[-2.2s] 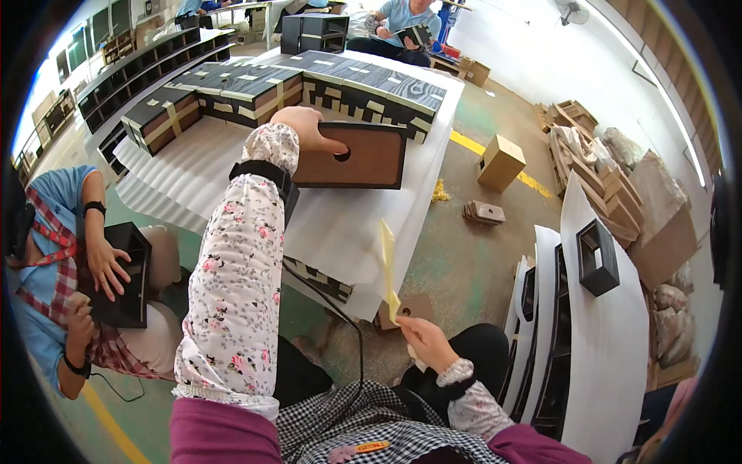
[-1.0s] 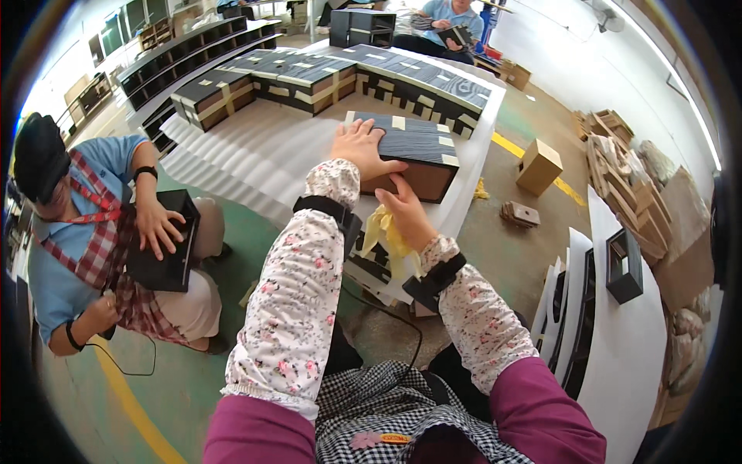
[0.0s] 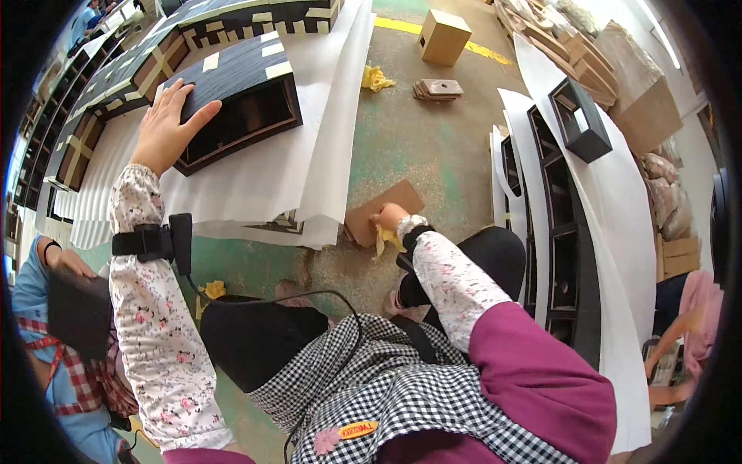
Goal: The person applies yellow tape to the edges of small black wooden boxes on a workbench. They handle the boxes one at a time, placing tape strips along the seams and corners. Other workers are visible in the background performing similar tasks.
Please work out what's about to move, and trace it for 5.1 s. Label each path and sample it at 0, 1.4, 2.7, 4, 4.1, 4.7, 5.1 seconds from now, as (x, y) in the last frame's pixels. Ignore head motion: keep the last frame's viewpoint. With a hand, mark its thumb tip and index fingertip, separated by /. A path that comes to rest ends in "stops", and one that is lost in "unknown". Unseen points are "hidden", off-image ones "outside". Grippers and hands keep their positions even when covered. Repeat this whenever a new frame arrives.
black wooden box with round hole: (235, 102) (230, 133) (216, 125) (214, 128) (217, 125) (219, 126) (224, 124)
yellow masking tape bunch: (387, 238) (398, 205) (347, 209) (365, 258) (366, 253) (331, 178) (225, 150)
brown panel with hole: (383, 211) (365, 235) stops
left hand: (211, 109)/(183, 87) (178, 99)/(176, 109) (326, 203)/(309, 187) (254, 183)/(230, 161) (247, 163)/(218, 139) (262, 166)/(227, 142) (261, 175)/(213, 133)
right hand: (371, 221)/(381, 216) (408, 165)/(389, 141) (342, 158)/(329, 135) (327, 184)/(310, 196) (339, 161)/(319, 172) (269, 92)/(267, 80) (265, 165)/(250, 161)

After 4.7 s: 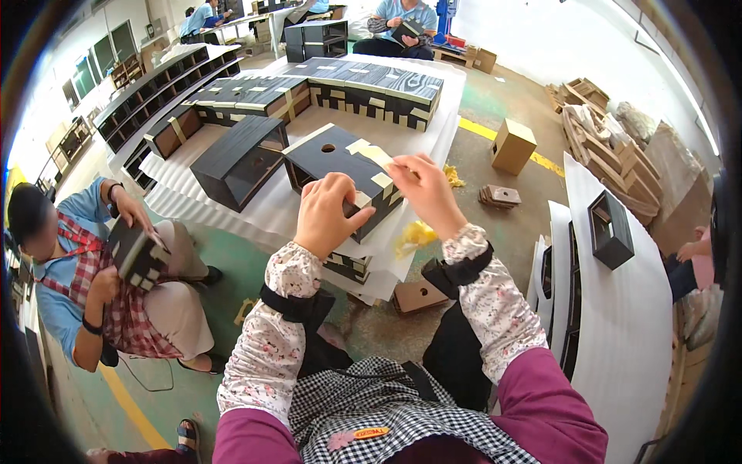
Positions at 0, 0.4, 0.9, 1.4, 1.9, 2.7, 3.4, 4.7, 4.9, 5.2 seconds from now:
yellow masking tape bunch: (414, 235) (350, 193) (409, 279) (432, 307) (437, 179) (411, 283) (440, 250) (481, 171) (449, 205) (447, 244)
left hand: (368, 214)/(350, 189) (363, 221)/(340, 179) (330, 224)/(320, 173) (363, 198)/(357, 175) (361, 200)/(343, 169) (354, 213)/(348, 165) (368, 193)/(355, 180) (366, 207)/(351, 168) (377, 200)/(371, 175) (368, 196)/(367, 179)
right hand: (392, 169)/(390, 159) (373, 213)/(364, 207) (421, 283)/(412, 276) (444, 252)/(432, 257) (375, 172)/(376, 169) (406, 273)/(405, 268) (433, 187)/(427, 187) (541, 142)/(538, 130) (456, 168)/(457, 166) (440, 167)/(437, 172)

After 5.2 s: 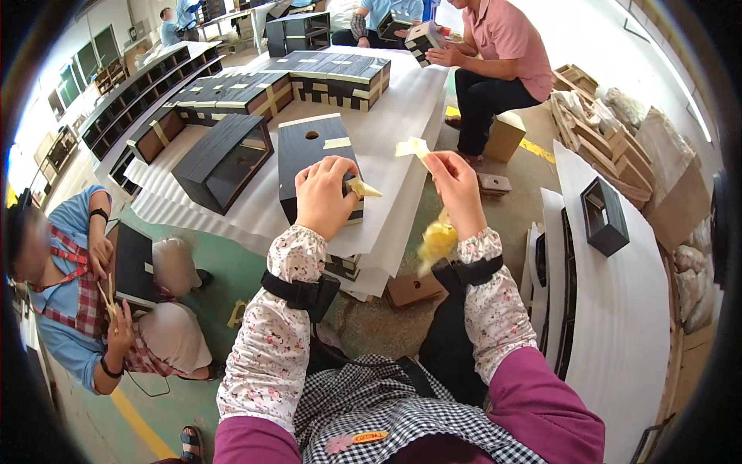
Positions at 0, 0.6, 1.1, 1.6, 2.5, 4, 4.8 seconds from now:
yellow masking tape bunch: (437, 238) (349, 191) (408, 279) (412, 275) (417, 275) (415, 289) (389, 223)
left hand: (354, 192)/(352, 174) (350, 198)/(335, 164) (368, 181)/(354, 156) (307, 197)/(306, 171) (329, 181)/(313, 167) (331, 193)/(304, 156) (332, 167)/(297, 155)
right hand: (428, 159)/(425, 164) (364, 214)/(367, 209) (415, 232)/(406, 236) (417, 233)/(405, 230) (429, 226)/(419, 228) (443, 250)/(427, 245) (309, 274)/(311, 270)

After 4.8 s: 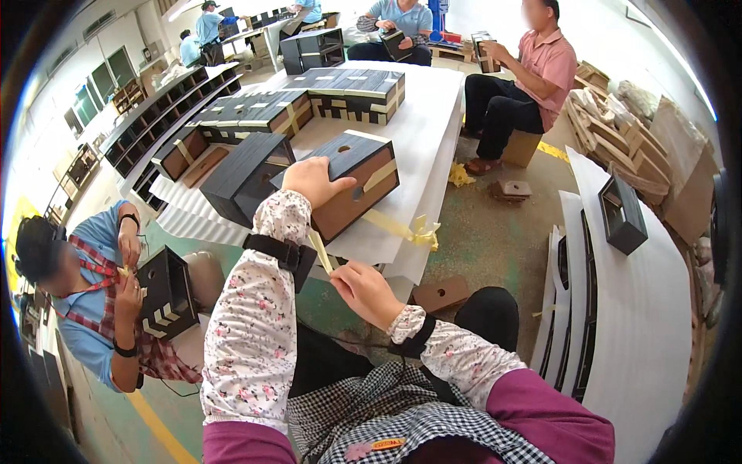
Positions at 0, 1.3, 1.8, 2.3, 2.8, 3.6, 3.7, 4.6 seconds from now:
black wooden box with round hole: (342, 183) (336, 174) (335, 180) (334, 184) (343, 191) (348, 184) (348, 183) (356, 190)
yellow masking tape bunch: (412, 232) (403, 203) (359, 205) (418, 255) (425, 259) (377, 274) (376, 274) (467, 327)
brown panel with hole: (356, 198) (340, 177) (337, 183) (336, 193) (344, 210) (362, 206) (363, 205) (459, 293)
left hand: (355, 181)/(322, 170) (328, 163)/(313, 152) (326, 169)/(314, 154) (332, 176)/(320, 158) (333, 201)/(324, 168) (352, 199)/(335, 168) (353, 199)/(336, 167) (346, 197)/(333, 162)
right hand: (336, 283)/(338, 279) (406, 194)/(419, 195) (366, 207)/(364, 173) (364, 187)/(372, 180) (441, 171)/(444, 176) (358, 245)/(354, 222) (348, 229)/(349, 212) (450, 301)/(457, 310)

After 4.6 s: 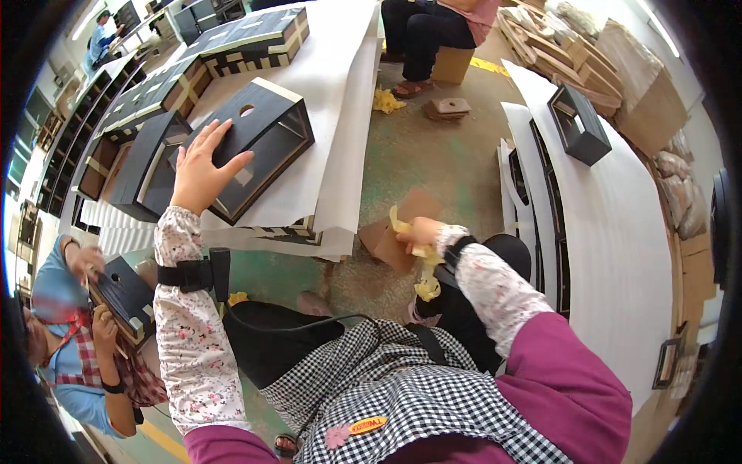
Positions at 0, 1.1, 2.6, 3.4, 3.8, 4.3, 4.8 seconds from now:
black wooden box with round hole: (249, 148) (256, 148) (241, 154) (231, 157) (221, 169) (224, 158) (229, 150)
yellow masking tape bunch: (424, 264) (367, 270) (389, 276) (387, 285) stops
left hand: (246, 158)/(226, 123) (215, 179)/(232, 133) (346, 260)/(359, 244) (293, 142)/(240, 125) (291, 173)/(277, 127) (259, 170)/(258, 146) (286, 137)/(271, 128)
right hand: (400, 240)/(410, 247) (354, 231)/(344, 241) (364, 229)/(338, 238) (364, 223)/(357, 234) (369, 225)/(363, 235) (361, 232)/(359, 239) (355, 239)/(354, 246)

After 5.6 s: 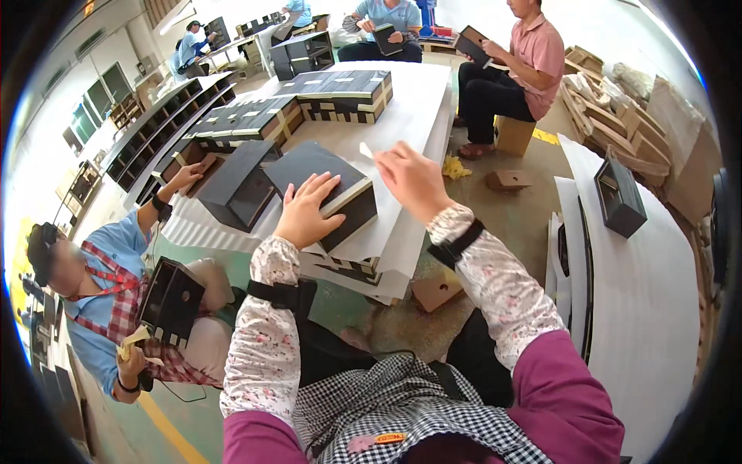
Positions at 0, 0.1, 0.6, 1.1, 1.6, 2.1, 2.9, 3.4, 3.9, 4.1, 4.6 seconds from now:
yellow masking tape bunch: (366, 151) (447, 197) (416, 257) (410, 311) (421, 313) (429, 265) (355, 182) (382, 234) (312, 339) (406, 272) (410, 228)
left hand: (344, 215)/(338, 178) (345, 217)/(339, 179) (348, 213)/(340, 179) (349, 210)/(340, 175) (357, 200)/(352, 184) (354, 206)/(344, 188) (342, 223)/(318, 183) (348, 226)/(324, 184) (354, 218)/(328, 180) (348, 232)/(325, 179) (359, 225)/(334, 176)
right hand: (387, 176)/(389, 172) (379, 181)/(376, 179) (382, 201)/(376, 197) (400, 281)/(390, 275) (413, 258)/(400, 270) (420, 202)/(413, 203) (368, 206)/(371, 206) (363, 247)/(358, 240) (359, 354)/(342, 344) (405, 223)/(402, 210) (367, 200)/(365, 182)

